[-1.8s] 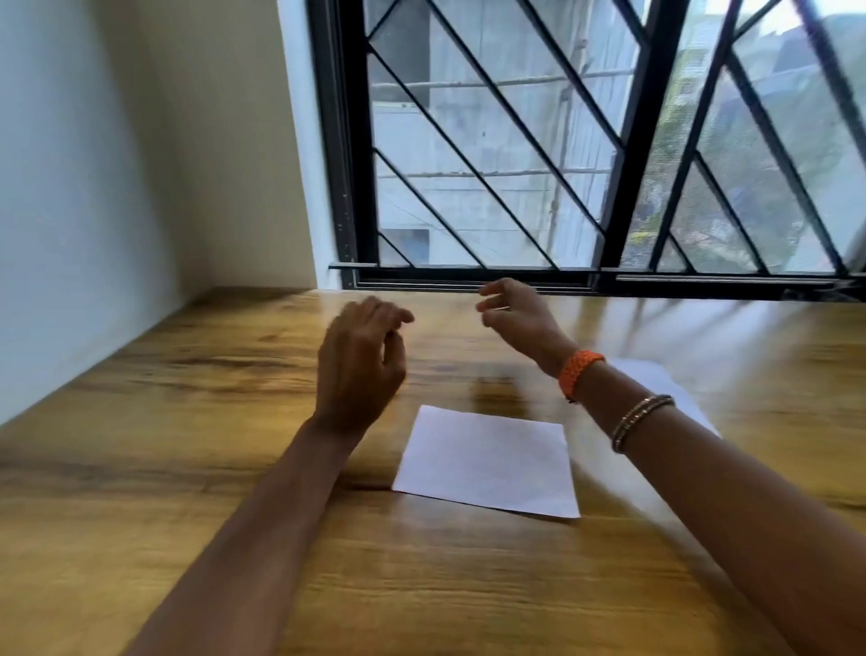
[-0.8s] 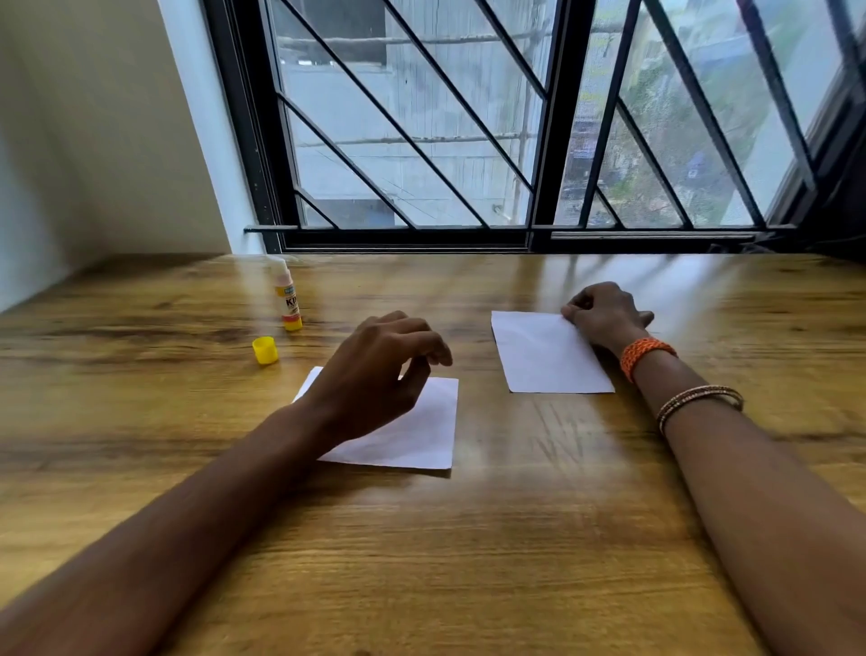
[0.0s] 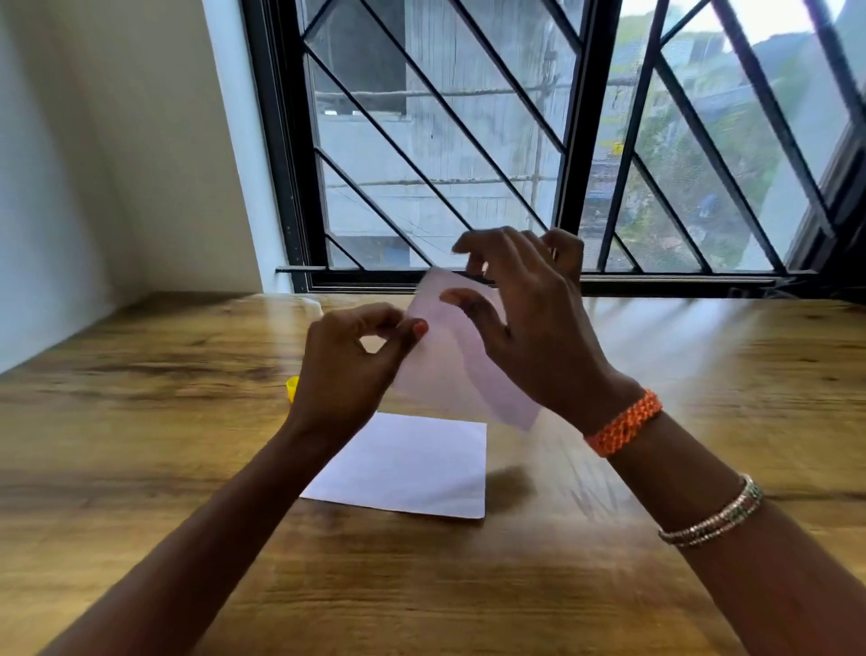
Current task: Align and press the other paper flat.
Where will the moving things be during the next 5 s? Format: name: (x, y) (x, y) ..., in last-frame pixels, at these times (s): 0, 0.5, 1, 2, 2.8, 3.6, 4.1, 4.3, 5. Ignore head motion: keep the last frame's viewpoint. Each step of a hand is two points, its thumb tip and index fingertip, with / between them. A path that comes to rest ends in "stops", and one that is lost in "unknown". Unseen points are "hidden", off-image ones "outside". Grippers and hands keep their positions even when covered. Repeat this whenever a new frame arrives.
white paper sheet: (460, 354) (425, 345) (427, 431) (406, 457) (401, 468) (399, 475) (396, 479) (397, 486) (393, 492)
white paper sheet: (403, 464) (403, 464) (403, 464) (403, 464) (403, 464) (403, 464) (416, 501) (422, 506) (428, 504)
left hand: (424, 319)/(425, 339) (369, 336)/(367, 346) (324, 398)/(328, 410) (321, 405)/(325, 409) (313, 438)/(335, 429) (320, 445)/(338, 412) (328, 441)/(341, 408) (310, 432)/(328, 416) (319, 450)/(334, 439)
right hand: (446, 283)/(458, 256) (472, 340)/(477, 349) (483, 424)/(490, 421) (466, 433)/(478, 430) (461, 439)/(474, 434) (462, 441)/(476, 436) (463, 438)/(478, 441) (465, 445)/(480, 445) (463, 438)/(478, 443)

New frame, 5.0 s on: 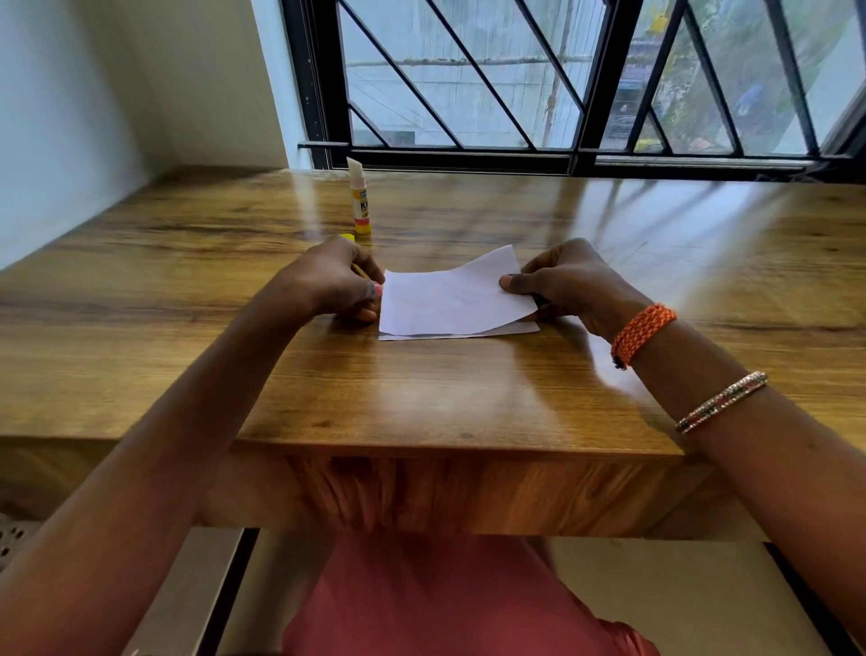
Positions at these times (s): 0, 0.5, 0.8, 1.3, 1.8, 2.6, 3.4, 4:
white paper sheet: (455, 299) (457, 299) (456, 297) (457, 299) (459, 304) (473, 312) stops
left hand: (378, 286)/(388, 281) (370, 290)/(383, 269) (373, 287)/(387, 263) (392, 316)/(392, 277) (398, 330)/(392, 283) (398, 333)/(389, 260) (406, 336)/(397, 279) (428, 284)/(422, 243)
right hand: (500, 281)/(513, 284) (500, 281)/(514, 281) (497, 278)/(509, 274) (495, 280)/(508, 276) (497, 285)/(512, 270) (395, 300)/(391, 268) (494, 302)/(489, 269) (525, 301)/(523, 267)

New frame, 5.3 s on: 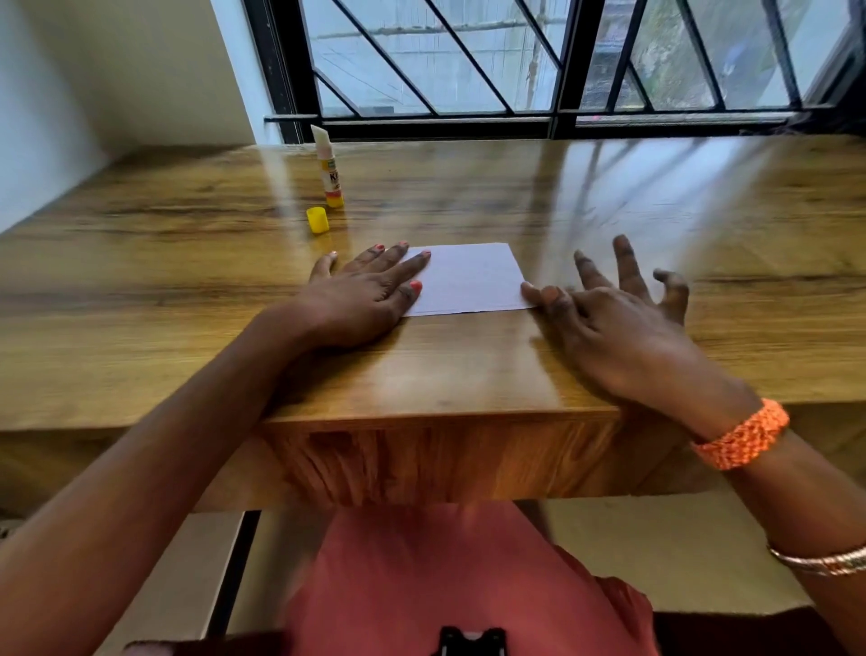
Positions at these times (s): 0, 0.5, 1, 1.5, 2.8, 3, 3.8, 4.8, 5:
left hand: (418, 284)/(427, 248) (388, 298)/(396, 251) (384, 299)/(384, 234) (388, 301)/(376, 234) (384, 303)/(351, 217) (379, 303)/(345, 213) (372, 303)/(370, 253) (382, 238)/(371, 235) (391, 224)/(384, 227)
right hand: (540, 284)/(525, 288) (398, 307)/(389, 279) (398, 305)/(397, 282) (496, 290)/(487, 270) (362, 311)/(350, 265) (365, 299)/(353, 253) (415, 221)/(425, 183) (475, 232)/(489, 233) (475, 222)/(490, 227)

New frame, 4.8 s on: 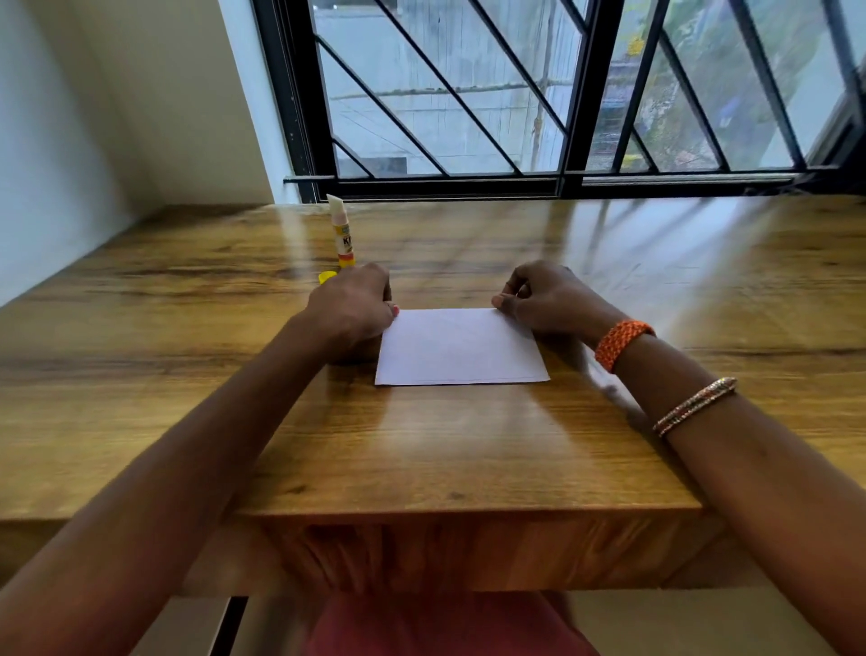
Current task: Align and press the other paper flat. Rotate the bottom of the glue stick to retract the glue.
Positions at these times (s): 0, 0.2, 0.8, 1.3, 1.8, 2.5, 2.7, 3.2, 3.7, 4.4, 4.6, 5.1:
white paper sheet: (459, 345) (475, 343) (467, 310) (533, 316) (566, 380) stops
glue stick: (342, 233) (342, 233) (342, 233) (342, 233) (342, 233) (342, 223) (356, 193) (416, 201) (432, 199) (434, 198) (435, 205) (441, 192)
left hand: (394, 302)/(384, 298) (403, 289)/(397, 291) (385, 247)/(367, 217) (502, 317)/(510, 275) (512, 301)/(497, 280) (359, 226)/(349, 228) (370, 206)/(371, 200) (429, 223)/(449, 210) (456, 190)/(456, 214) (453, 196)/(463, 208) (457, 185)/(462, 203) (453, 199)/(467, 209)
right hand: (487, 297)/(502, 297) (488, 287)/(503, 292) (512, 256)/(520, 270) (563, 287)/(584, 243) (546, 292)/(558, 278) (362, 222)/(359, 229) (380, 201)/(378, 210) (439, 237)/(430, 236) (475, 226)/(483, 202) (478, 215)/(472, 206) (464, 230)/(472, 216) (485, 211)/(471, 215)

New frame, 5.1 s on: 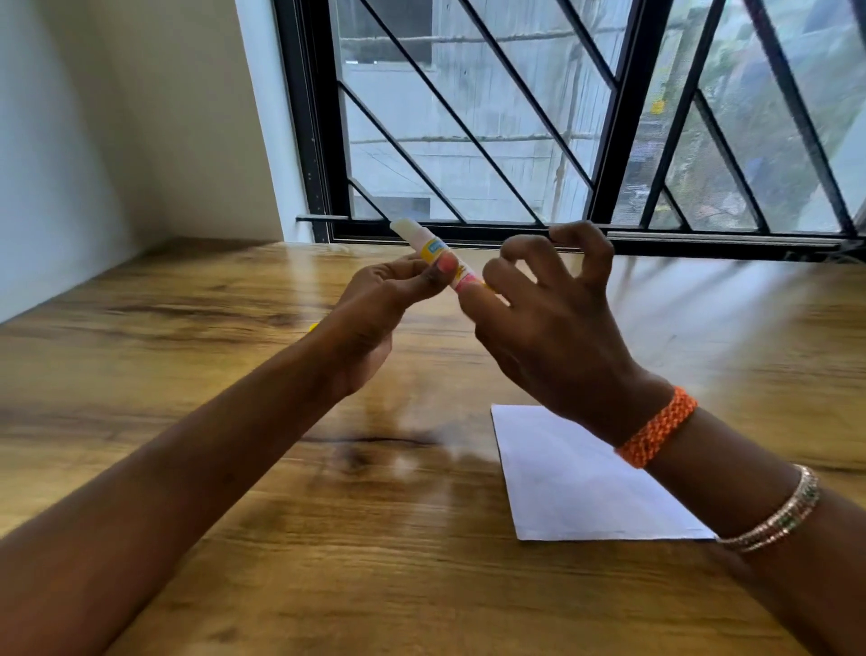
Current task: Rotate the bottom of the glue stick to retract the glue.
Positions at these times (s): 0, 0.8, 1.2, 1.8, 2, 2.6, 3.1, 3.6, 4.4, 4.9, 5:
glue stick: (440, 257) (433, 274) (427, 265) (437, 267) (432, 267) (425, 274) (424, 266) (421, 287) (424, 276) (426, 280) (421, 271)
left hand: (455, 264)/(470, 276) (465, 273)/(476, 293) (464, 264)/(475, 287) (449, 277)/(470, 279) (457, 272)/(473, 288) (461, 267)/(471, 292) (444, 271)/(455, 277) (445, 280)/(447, 291) (442, 278)/(454, 281) stops
right hand: (491, 281)/(473, 286) (479, 299)/(481, 292) (458, 279)/(485, 280) (456, 293)/(486, 285) (484, 291)/(468, 293) (475, 291)/(471, 293) (465, 280)/(487, 275) (451, 302)/(478, 296) (468, 288)/(474, 288) (468, 296)/(490, 292) (473, 294)/(489, 293)

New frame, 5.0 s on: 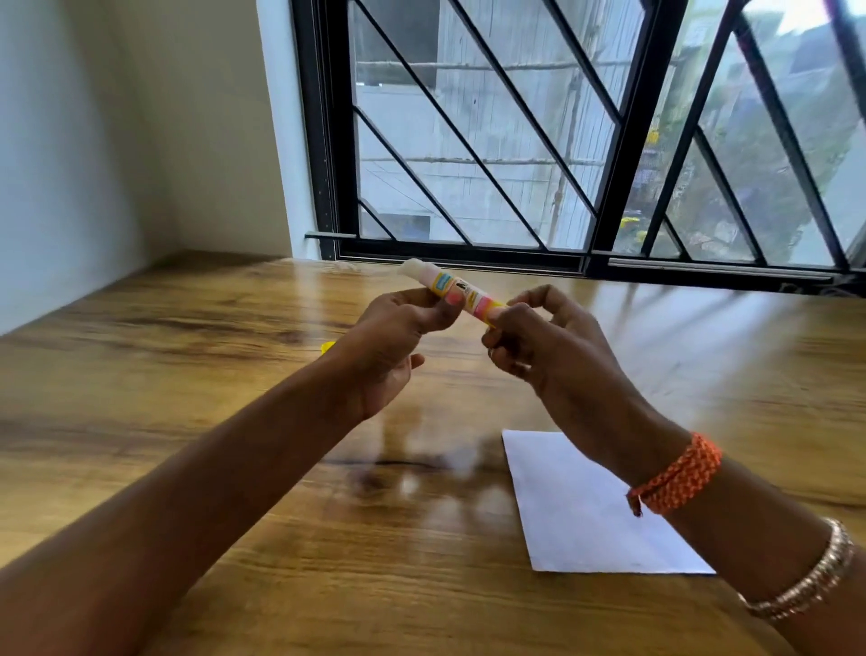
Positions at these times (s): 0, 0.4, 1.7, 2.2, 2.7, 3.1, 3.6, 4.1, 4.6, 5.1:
left hand: (467, 298)/(477, 299) (466, 278)/(478, 286) (469, 301)/(465, 306) (473, 297)/(470, 295) (478, 287)/(495, 292) (469, 270)/(486, 290) (472, 277)/(491, 294) (462, 274)/(480, 289) (465, 290)/(482, 304) (467, 306)/(483, 302)
right hand: (492, 312)/(509, 311) (499, 310)/(494, 311) (498, 310)/(488, 309) (475, 299)/(498, 310) (496, 278)/(506, 300) (464, 308)/(499, 300) (499, 312)/(502, 308) (493, 309)/(486, 301) (479, 312)/(498, 312) (491, 323)/(493, 324)

